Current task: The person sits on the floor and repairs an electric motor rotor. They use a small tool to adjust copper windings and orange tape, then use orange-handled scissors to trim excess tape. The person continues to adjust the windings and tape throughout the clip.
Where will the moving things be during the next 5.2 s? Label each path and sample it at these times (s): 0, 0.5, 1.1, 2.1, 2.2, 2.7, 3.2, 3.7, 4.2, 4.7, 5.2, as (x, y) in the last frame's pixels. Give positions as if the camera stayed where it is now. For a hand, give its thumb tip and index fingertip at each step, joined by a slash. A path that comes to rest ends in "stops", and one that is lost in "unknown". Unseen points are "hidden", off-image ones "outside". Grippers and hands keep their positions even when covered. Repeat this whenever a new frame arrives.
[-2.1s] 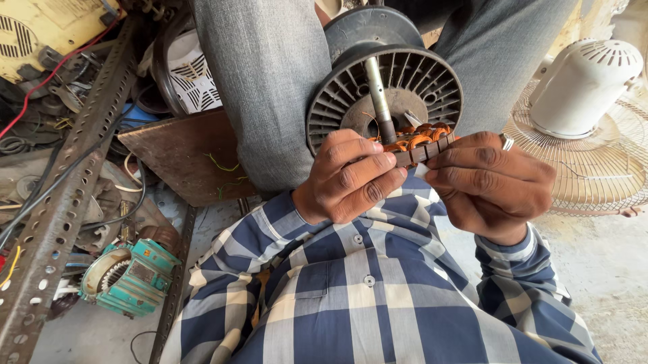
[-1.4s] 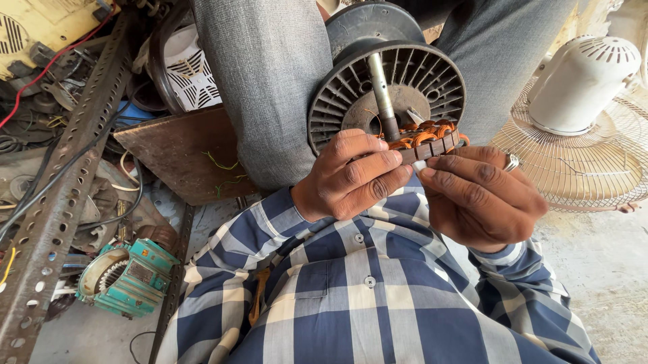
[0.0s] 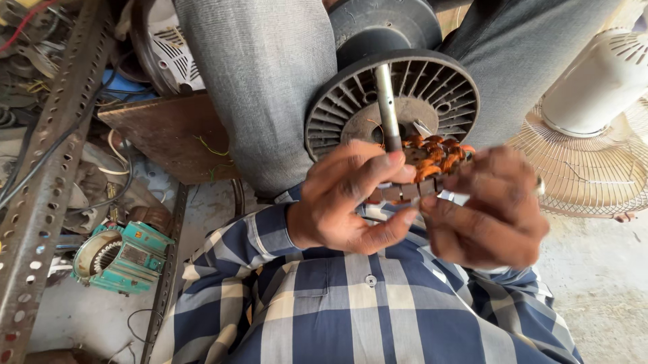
copper-wound motor rotor with shaft: (410, 170) (409, 150) (406, 150) (404, 151) (404, 151) (404, 151) (404, 151) (407, 166) (410, 161) (414, 161) (416, 169)
small white insulation strip: hidden hidden hidden hidden hidden (369, 253) (439, 230) (429, 199) (423, 195) (425, 194) (427, 199)
left hand: (413, 209)/(397, 150) (426, 178)/(388, 157) (413, 159)/(384, 136) (309, 192)/(305, 189) (314, 194)/(312, 192) (370, 269)/(362, 246) (416, 282)/(408, 253) (413, 201)/(408, 203) (408, 192)/(416, 195) (410, 190)/(417, 191) (425, 214)/(409, 161)
right hand: (426, 207)/(428, 204) (438, 200)/(461, 187) (432, 187)/(474, 178) (348, 180)/(341, 172) (348, 179)/(343, 175) (371, 238)/(377, 241) (453, 219)/(470, 230) (439, 194)/(445, 201) (436, 199)/(439, 205) (425, 189)/(433, 196) (439, 204)/(461, 179)

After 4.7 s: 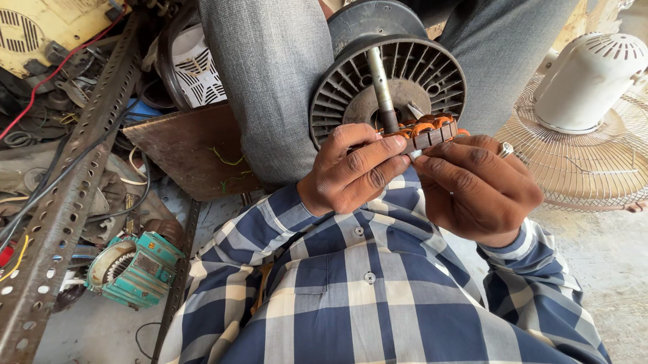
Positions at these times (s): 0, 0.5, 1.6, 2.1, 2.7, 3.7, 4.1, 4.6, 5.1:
copper-wound motor rotor with shaft: (407, 136) (408, 140) (403, 140) (407, 139) (407, 139) (407, 139) (407, 139) (421, 143) (419, 136)
small white insulation strip: hidden hidden hidden hidden hidden (402, 235) (452, 176) (437, 165) (431, 156)
left hand: (405, 161)/(409, 155) (416, 170)/(394, 116) (412, 171)/(377, 115) (324, 166)/(317, 159) (322, 167)/(316, 161) (399, 238)/(390, 236) (416, 187)/(415, 168) (405, 164)/(420, 164) (416, 160)/(425, 157)
right hand: (415, 152)/(421, 154) (429, 161)/(445, 137) (450, 165)/(462, 160) (353, 178)/(354, 159) (343, 165)/(335, 151) (400, 237)/(421, 235) (465, 168)/(472, 179) (447, 168)/(451, 170) (435, 161)/(442, 155)

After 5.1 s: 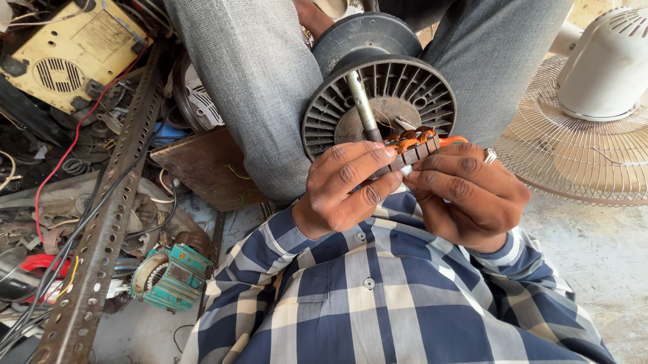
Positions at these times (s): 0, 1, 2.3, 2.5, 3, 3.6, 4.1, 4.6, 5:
copper-wound motor rotor with shaft: (397, 151) (387, 161) (388, 157) (388, 155) (393, 147) (379, 130) stops
small white insulation strip: (407, 170) (401, 173) (380, 175) hidden hidden hidden hidden hidden hidden
small white insulation strip: hidden hidden hidden hidden hidden hidden hidden (346, 192) (355, 237)
left hand: (397, 174)/(401, 172) (397, 180)/(353, 111) (379, 184)/(332, 169) (379, 180)/(334, 166) (383, 173)/(347, 173) (268, 189)/(254, 177) outside (376, 339)/(363, 344) (356, 237)/(351, 227)
right hand: (414, 173)/(416, 169) (412, 173)/(429, 144) (387, 172)/(399, 152) (395, 168)/(404, 152) (390, 160)/(410, 144) (363, 197)/(362, 190) (324, 200)/(328, 196) (352, 195)/(357, 193) (360, 239)/(375, 221)

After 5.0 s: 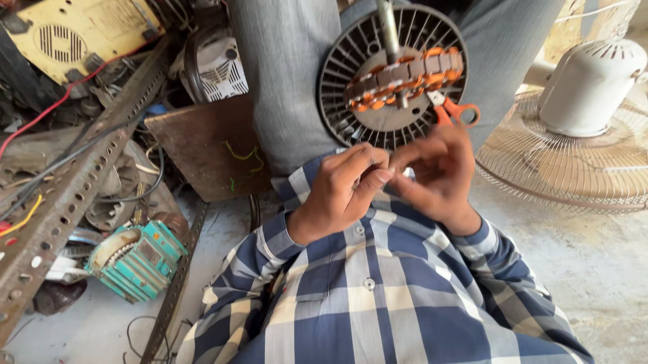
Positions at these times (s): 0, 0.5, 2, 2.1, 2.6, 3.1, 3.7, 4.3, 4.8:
copper-wound motor rotor with shaft: (404, 80) (415, 89) (416, 83) (421, 80) (412, 79) (401, 58) (412, 67) stops
small white insulation strip: (390, 172) (446, 98) (427, 90) (429, 94) (425, 96) hidden hidden hidden hidden
left hand: (393, 170)/(384, 166) (419, 102)/(411, 86) (412, 105)/(421, 86) (416, 99)/(420, 75) (428, 100)/(395, 98) (435, 81)/(404, 103) (321, 117)/(312, 109) (346, 141)/(338, 138) (349, 142)/(340, 137)
right hand: (395, 173)/(414, 152) (451, 97)/(457, 102) (426, 97)/(433, 89) (424, 98)/(432, 91) (438, 98)/(465, 81) (442, 96)/(482, 84) (385, 144)/(384, 127) (364, 147)/(366, 133) (363, 144)/(365, 129)

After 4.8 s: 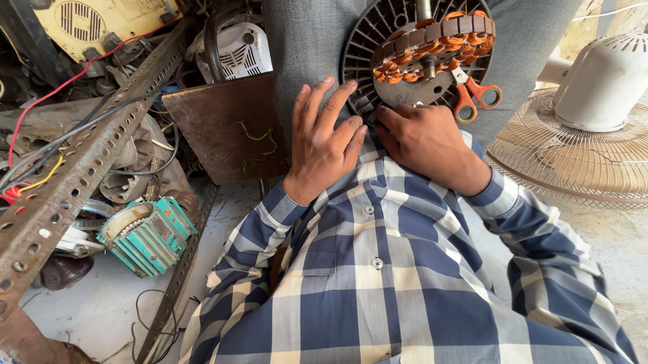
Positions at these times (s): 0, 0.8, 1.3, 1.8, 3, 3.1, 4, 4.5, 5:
orange-handled scissors: (471, 93) (471, 93) (471, 93) hidden hidden hidden hidden (473, 92) (446, 132)
small white insulation strip: hidden (378, 135) (421, 143) (457, 71) (448, 68) (449, 77) hidden hidden hidden
left hand: (365, 128)/(356, 123) (376, 137)/(367, 128) (420, 139)/(413, 140) (426, 86)/(428, 78) (439, 82)/(447, 61) (435, 84)/(434, 41) (436, 74)/(400, 29) (364, 88)/(356, 87) (368, 113)/(358, 107)
right hand: (378, 131)/(381, 116) (386, 144)/(385, 136) (417, 145)/(440, 144) (467, 68)/(471, 73) (443, 71)/(451, 67) (445, 79)/(453, 76) (461, 94)/(510, 51) (468, 94)/(487, 69) (455, 136)/(452, 123)

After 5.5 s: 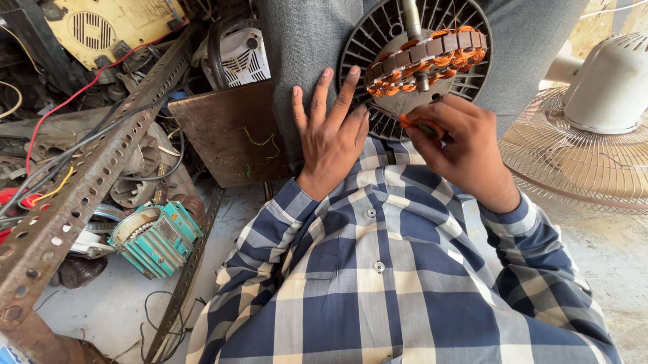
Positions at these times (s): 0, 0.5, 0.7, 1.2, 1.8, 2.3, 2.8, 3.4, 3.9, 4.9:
copper-wound motor rotor with shaft: (425, 61) (425, 61) (425, 61) (425, 61) (420, 80) (420, 97) (424, 92) (429, 91) (426, 87) (420, 84)
orange-handled scissors: (413, 122) (463, 116) (476, 108) (480, 86) (480, 86) (480, 86) (480, 86) (480, 86) (480, 86) hidden
small white insulation strip: hidden hidden (371, 116) (414, 168) (464, 121) (454, 104) (433, 97) (430, 94) (427, 86) hidden
left hand: (367, 116)/(359, 116) (361, 114)/(356, 115) (370, 128)/(366, 124) (411, 172)/(407, 161) (435, 108)/(437, 77) (416, 110)/(408, 97) (420, 108)/(424, 99) (417, 109)/(425, 101) (420, 105)/(427, 93) (429, 84)/(394, 44)
right hand: (409, 129)/(413, 117) (467, 118)/(469, 111) (479, 108)/(480, 101) (415, 184)/(426, 172) (468, 124)/(487, 121) (460, 103)/(468, 103) (436, 101)/(443, 96) (435, 91)/(434, 89) (431, 89)/(428, 84) (443, 84)/(500, 48)

